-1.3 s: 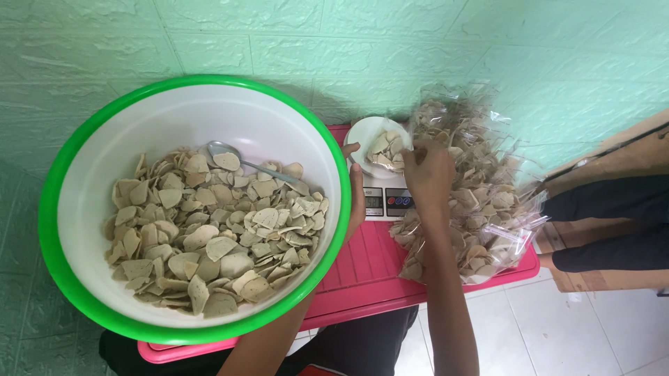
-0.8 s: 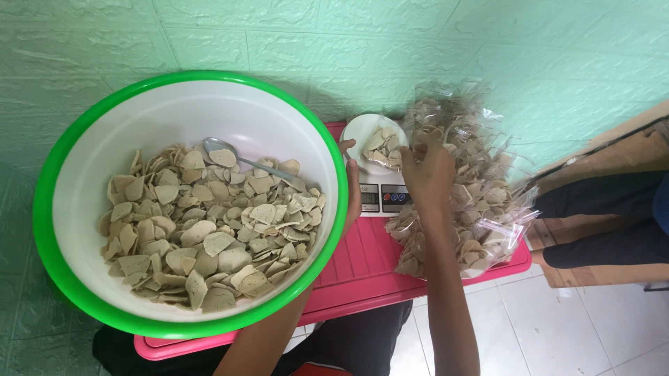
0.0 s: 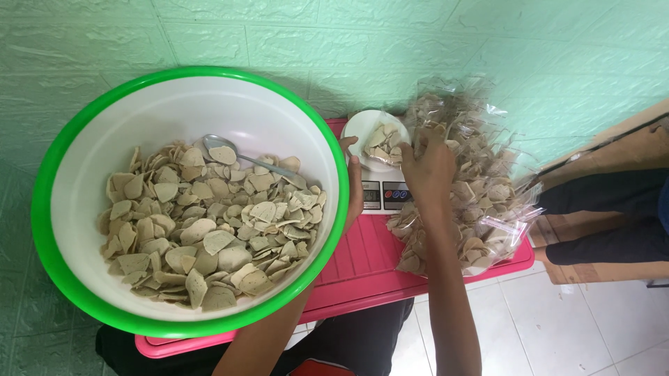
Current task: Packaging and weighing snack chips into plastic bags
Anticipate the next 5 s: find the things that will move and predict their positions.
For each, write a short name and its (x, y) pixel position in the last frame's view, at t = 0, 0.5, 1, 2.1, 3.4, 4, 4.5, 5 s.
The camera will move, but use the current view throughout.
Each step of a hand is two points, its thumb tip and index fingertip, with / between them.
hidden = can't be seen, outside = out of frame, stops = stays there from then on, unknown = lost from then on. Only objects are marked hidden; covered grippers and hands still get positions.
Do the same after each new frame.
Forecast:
small clear bag of chips: (384, 144) (384, 144) (398, 141) (408, 200) (409, 205) (406, 202) (392, 192) (356, 128)
left hand: (354, 159)/(355, 137) (356, 163)/(356, 140) (373, 164)/(364, 139) (424, 239)/(410, 187) (423, 234)/(411, 191) (425, 233)/(405, 186) (410, 222)/(383, 158) (372, 203)/(349, 172)
right hand: (404, 143)/(417, 136) (406, 139)/(417, 141) (419, 136)/(416, 126) (403, 277)/(466, 262) (404, 245)/(495, 236) (429, 256)/(505, 253) (405, 187)/(407, 181) (375, 106)/(372, 104)

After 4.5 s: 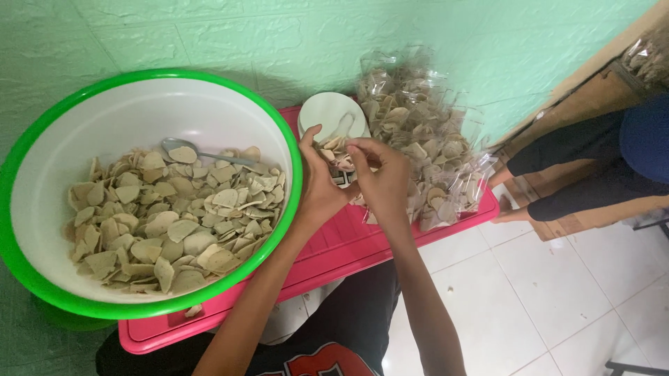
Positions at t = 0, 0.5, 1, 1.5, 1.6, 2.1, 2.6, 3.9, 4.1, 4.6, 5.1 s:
small clear bag of chips: (338, 155) (300, 104) (285, 95) (275, 95) (277, 96) (280, 98) (280, 100) hidden hidden hidden hidden
left hand: (365, 183)/(325, 126) (330, 174)/(303, 148) (331, 187)/(306, 146) (335, 191)/(308, 150) (334, 191)/(309, 151) (334, 191)/(313, 148) (336, 182)/(318, 145) outside (25, 283)/(22, 274) (100, 277)/(64, 275) (80, 280)/(78, 275)
right hand: (349, 148)/(349, 142) (315, 82)/(311, 80) (300, 82)/(297, 79) (284, 81)/(280, 80) (283, 85)/(282, 84) (286, 91)/(295, 79) (291, 98)/(303, 71) outside outside (38, 278)/(60, 273) (48, 278)/(62, 268)

